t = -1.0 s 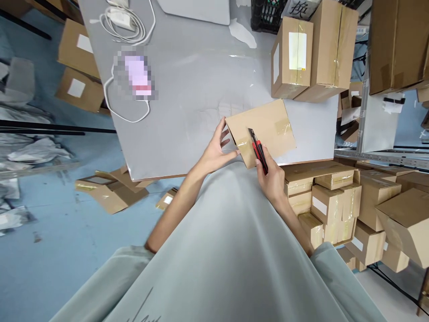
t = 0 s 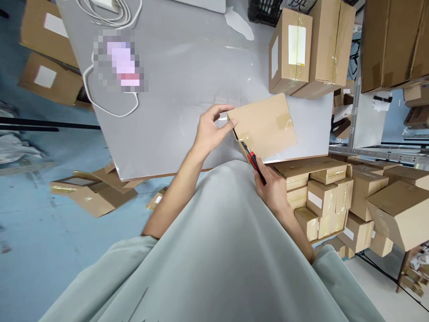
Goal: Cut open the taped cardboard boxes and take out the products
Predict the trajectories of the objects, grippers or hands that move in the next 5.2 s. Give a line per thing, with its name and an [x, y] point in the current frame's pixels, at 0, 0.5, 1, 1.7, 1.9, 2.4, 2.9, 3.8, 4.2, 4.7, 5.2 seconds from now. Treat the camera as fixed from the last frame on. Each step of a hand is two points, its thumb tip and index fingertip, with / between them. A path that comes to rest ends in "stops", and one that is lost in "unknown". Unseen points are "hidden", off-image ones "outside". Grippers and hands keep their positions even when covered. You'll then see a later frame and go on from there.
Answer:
long taped cardboard box: [261, 129] [260, 129] [261, 131] [265, 129] [262, 126] [253, 124] [248, 127] [246, 126] [244, 126] [246, 127] [212, 127]
red and black utility knife: [253, 163] [247, 156] [248, 165] [299, 159] [304, 148] [282, 138] [285, 147] [277, 147] [276, 140] [289, 158] [257, 131]
left hand: [240, 122]/[233, 109] [240, 123]/[234, 111] [238, 124]/[235, 113] [270, 134]/[271, 120] [289, 147]/[285, 114] [276, 142]/[272, 113] [272, 128]/[267, 118] [278, 130]/[271, 117] [277, 131]/[271, 118] [272, 130]/[267, 119] [168, 110]/[158, 98]
right hand: [257, 172]/[254, 156] [254, 175]/[250, 156] [259, 186]/[252, 164] [301, 170]/[302, 153] [306, 157]/[305, 141] [284, 147]/[284, 132] [286, 155]/[284, 140] [276, 160]/[280, 142] [274, 165]/[277, 142] [287, 166]/[288, 156] [253, 132]/[254, 139]

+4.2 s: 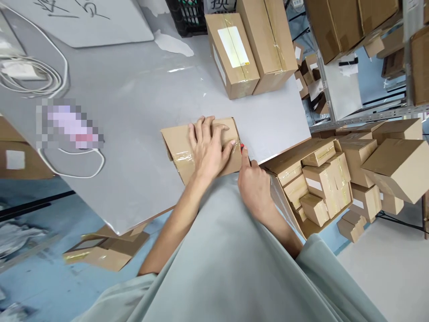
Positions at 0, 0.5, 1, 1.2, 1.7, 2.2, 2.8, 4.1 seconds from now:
long taped cardboard box: [202, 148] [204, 150] [174, 158] [173, 159] [204, 148] [201, 148] [199, 147] hidden
red and black utility knife: [243, 148] [262, 161] [227, 143] [223, 143] [243, 127] [186, 161] [173, 161] [276, 122]
left hand: [238, 141]/[229, 129] [233, 142]/[225, 132] [114, 164]/[104, 153] [105, 170]/[110, 161] [162, 161]/[173, 160] [174, 169]/[173, 168] [171, 167]/[175, 168] unknown
right hand: [249, 174]/[245, 150] [262, 171]/[262, 159] [221, 146]/[228, 151] [219, 147]/[228, 151] [239, 137]/[247, 135] [189, 165]/[187, 157] [177, 162]/[183, 157] [278, 127]/[279, 127]

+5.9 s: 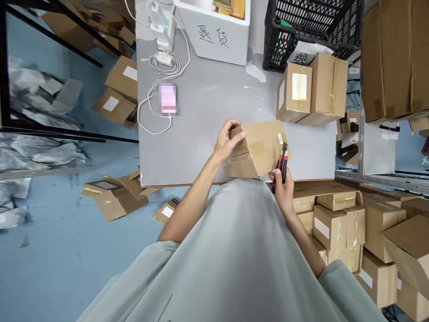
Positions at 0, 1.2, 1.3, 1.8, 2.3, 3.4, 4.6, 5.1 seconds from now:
long taped cardboard box: [257, 149] [239, 157] [237, 157] stops
red and black utility knife: [282, 164] [271, 154] [272, 157] [221, 171] [215, 174] [215, 178] [217, 170] [218, 175]
left hand: [245, 132]/[241, 128] [210, 142]/[214, 134] stops
right hand: [278, 170]/[273, 168] [268, 158]/[273, 151] [267, 162]/[273, 153] [218, 178]/[223, 162] [212, 184]/[219, 165] [216, 197]/[223, 173] [222, 188]/[222, 168] [221, 195]/[223, 173]

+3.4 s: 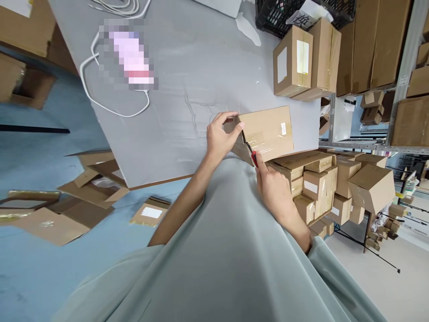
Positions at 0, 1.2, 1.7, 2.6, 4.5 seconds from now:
red and black utility knife: [254, 157] [251, 149] [251, 155] [260, 169] [288, 136]
left hand: [244, 123]/[239, 116] [247, 123]/[239, 113] [248, 121]/[240, 113] [249, 122]/[240, 115] [254, 135]/[237, 126]
right hand: [262, 173]/[258, 152] [262, 166]/[254, 147] [260, 172]/[254, 152] [267, 184]/[262, 166] [289, 139]/[286, 141]

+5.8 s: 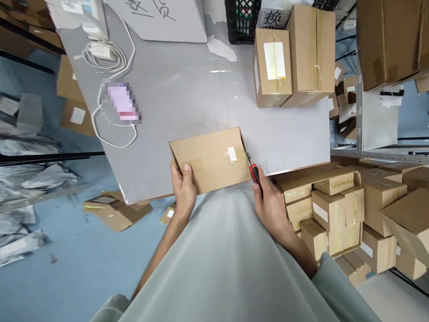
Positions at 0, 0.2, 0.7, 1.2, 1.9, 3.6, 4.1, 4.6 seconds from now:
long taped cardboard box: [210, 161] [210, 161] [209, 157] [213, 157] [212, 157] [208, 156] [226, 159] [220, 161]
red and black utility knife: [254, 173] [253, 174] [248, 166] [252, 166] [250, 157] [268, 165] stops
right hand: [258, 186]/[258, 166] [256, 189]/[257, 168] [254, 193]/[250, 166] [259, 197]/[254, 169] [253, 176]/[253, 151] [250, 152]/[242, 156] [263, 155]/[264, 148] [258, 137]/[259, 133]

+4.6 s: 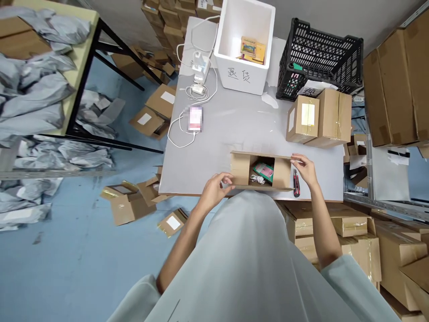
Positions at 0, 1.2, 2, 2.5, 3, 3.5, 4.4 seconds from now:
long taped cardboard box: [260, 172] [263, 164] [263, 159] [269, 157] stops
green and pink product box: [264, 171] [264, 171] [264, 171] [273, 165] [273, 159] [273, 165] [272, 163]
left hand: [235, 185]/[234, 181] [251, 181]/[243, 185] [220, 166]/[212, 163] [260, 164]/[265, 157] [253, 165]/[249, 151] [252, 161]/[249, 147] [244, 160]/[239, 156]
right hand: [291, 160]/[290, 158] [278, 162]/[284, 154] [306, 168]/[305, 167] [276, 173]/[276, 162] [282, 170]/[281, 154] [290, 177]/[292, 161] [293, 168]/[292, 165]

